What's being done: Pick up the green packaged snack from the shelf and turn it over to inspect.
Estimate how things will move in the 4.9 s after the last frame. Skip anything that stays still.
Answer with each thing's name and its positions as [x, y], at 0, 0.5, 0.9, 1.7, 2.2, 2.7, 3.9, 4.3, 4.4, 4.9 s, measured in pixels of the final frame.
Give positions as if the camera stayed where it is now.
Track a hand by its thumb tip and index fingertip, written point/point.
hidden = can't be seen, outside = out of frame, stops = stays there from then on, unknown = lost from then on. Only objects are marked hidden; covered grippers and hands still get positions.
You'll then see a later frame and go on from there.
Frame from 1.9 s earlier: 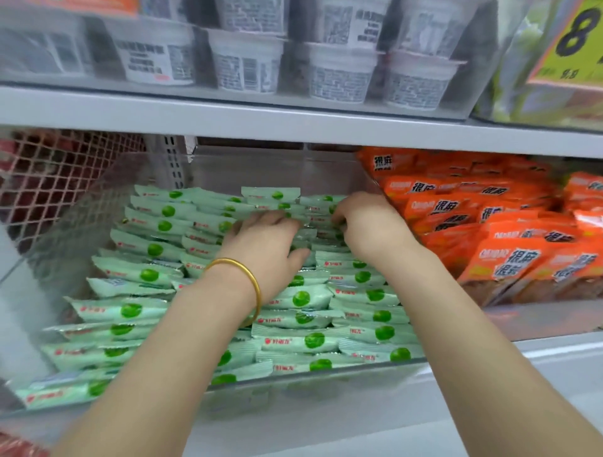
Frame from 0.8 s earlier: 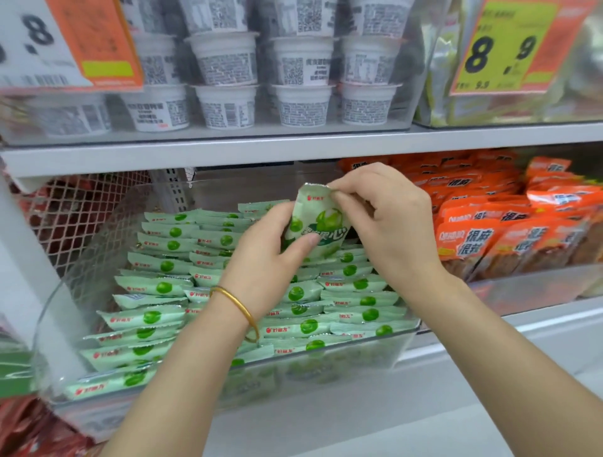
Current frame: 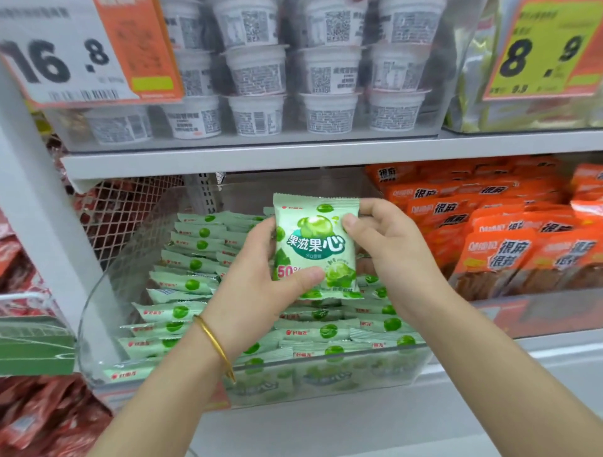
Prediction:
green snack packet: [317, 247] [302, 231] [323, 241] [321, 244] [341, 233] [365, 213] [347, 240] hidden hidden hidden
green snack packet: hidden hidden hidden hidden hidden hidden hidden [343, 230] [343, 230] [337, 215]
left hand: [327, 269]/[303, 221] [341, 262]/[326, 217] [334, 280]/[306, 197] [299, 235]/[302, 203] [308, 187]/[332, 207] [333, 220]/[332, 193] [323, 243]/[322, 215] [326, 240]/[332, 226] [323, 239]/[329, 225] [329, 228]/[313, 188]
right hand: [342, 216]/[337, 209] [339, 214]/[321, 211] [339, 226]/[329, 200] [366, 220]/[345, 200] [357, 227]/[364, 225] [376, 217]/[372, 194] [372, 242]/[347, 234] [361, 234]/[345, 231] [363, 235]/[346, 230] [389, 235]/[343, 199]

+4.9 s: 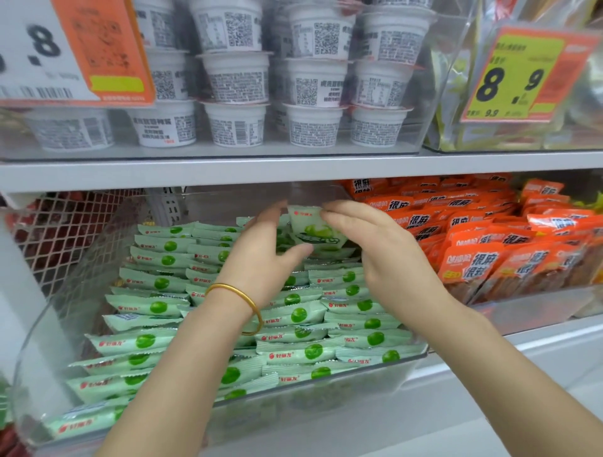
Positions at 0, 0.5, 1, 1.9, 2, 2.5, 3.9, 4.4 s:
green snack packet: [318, 229] [297, 255] [308, 262] [308, 247] [295, 249] [322, 261] [317, 224] [313, 236]
left hand: [310, 241]/[292, 200] [295, 261]/[288, 249] [304, 259]/[304, 241] [318, 286]/[304, 222] [305, 272]/[310, 227] [319, 290]/[298, 207] [293, 245]/[285, 218] [286, 252]/[281, 230]
right hand: [371, 249]/[325, 212] [339, 224]/[323, 208] [329, 222]/[314, 226] [337, 220]/[314, 224] [336, 220]/[314, 225] [336, 231]/[329, 212] [349, 246]/[343, 228] [342, 243]/[322, 216]

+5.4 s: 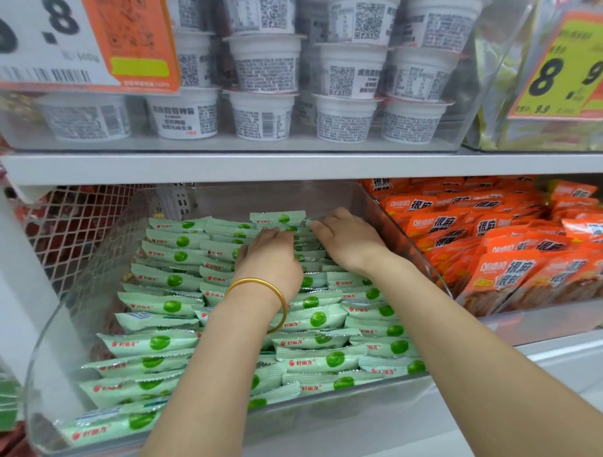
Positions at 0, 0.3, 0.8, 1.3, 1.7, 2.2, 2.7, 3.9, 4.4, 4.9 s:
green snack packet: [318, 231] [317, 230] [337, 226] [321, 248] [339, 266] [357, 246] [338, 241] [351, 249] [337, 246] [350, 254]
left hand: [286, 251]/[287, 226] [291, 249]/[290, 229] [329, 234]/[304, 180] [307, 234]/[309, 231] [318, 242]/[326, 235] [351, 247]/[340, 200] [345, 271]/[352, 231] [388, 313]/[335, 213] [318, 282]/[316, 223] [319, 258]/[340, 245]
right hand: [314, 220]/[312, 221] [312, 221]/[313, 223] [335, 253]/[326, 217] [356, 230]/[361, 198] [370, 217]/[354, 249] [389, 222]/[368, 227] [375, 234]/[360, 220] [363, 247]/[374, 228] [367, 246]/[368, 231] [365, 260]/[365, 230]

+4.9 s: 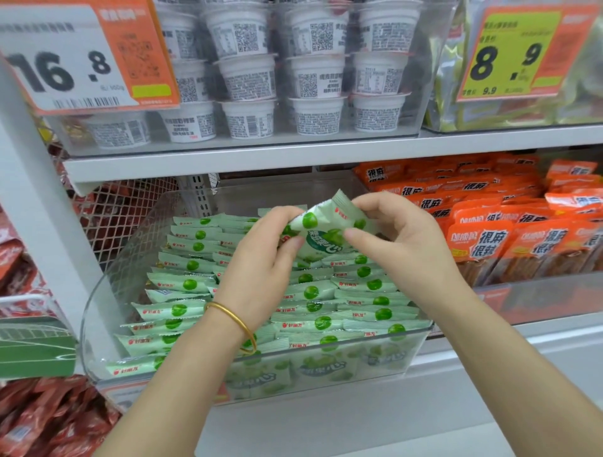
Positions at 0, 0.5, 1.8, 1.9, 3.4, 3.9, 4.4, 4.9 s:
green snack packet: [328, 229] [356, 213] hidden hidden hidden hidden hidden hidden
green snack packet: hidden hidden [326, 214] [326, 214] [321, 192] [309, 233] [328, 230] [340, 236]
left hand: [303, 235]/[319, 221] [298, 229]/[292, 203] [293, 240]/[289, 217] [292, 240]/[288, 217] [295, 220]/[275, 184] [293, 225]/[303, 217] [324, 266]/[298, 187] [328, 271]/[320, 195]
right hand: [342, 234]/[338, 207] [368, 220]/[366, 194] [303, 233]/[316, 214] [302, 234]/[316, 215] [299, 215]/[314, 184] [334, 229]/[325, 188] [350, 215]/[345, 183] [358, 219]/[354, 186]

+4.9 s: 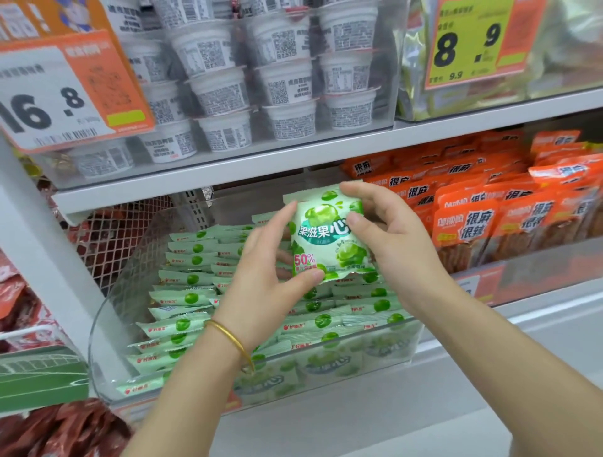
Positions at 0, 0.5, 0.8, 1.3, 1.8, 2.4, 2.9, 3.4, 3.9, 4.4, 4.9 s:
green snack packet: [329, 234] [308, 232] [328, 238] [336, 235] [333, 229] [327, 242] [327, 209] [318, 202] [319, 210] stops
left hand: [322, 269]/[305, 197] [328, 244]/[318, 207] [315, 244]/[288, 179] [336, 276]/[325, 184] [345, 264]/[319, 206] [322, 266]/[327, 237] [294, 241]/[275, 204] [302, 241]/[292, 222] [293, 247]/[285, 225] [294, 248]/[281, 226] [287, 265]/[277, 240]
right hand: [345, 215]/[337, 183] [339, 219]/[329, 184] [342, 212]/[330, 184] [347, 208]/[339, 180] [345, 215]/[343, 203] [328, 252]/[323, 211] [337, 207]/[330, 188] [341, 191]/[325, 185] [302, 229]/[313, 202] [291, 223]/[309, 205] [304, 268]/[328, 230]

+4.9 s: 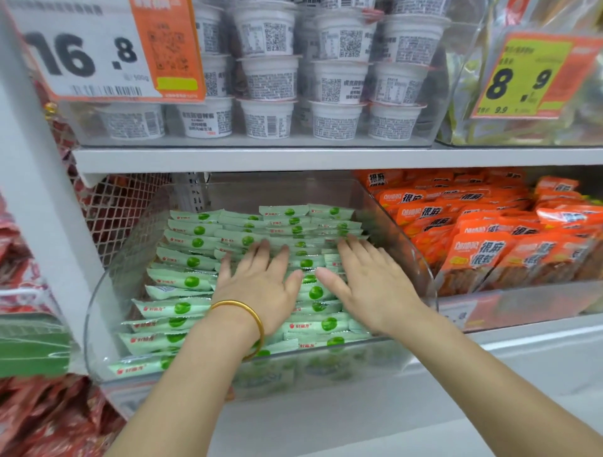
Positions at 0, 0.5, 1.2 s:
left hand: [296, 263]/[286, 237] [263, 280]/[255, 248] [269, 338]/[244, 307]
right hand: [318, 270]/[337, 235] [320, 279]/[337, 239] [299, 335]/[311, 290]

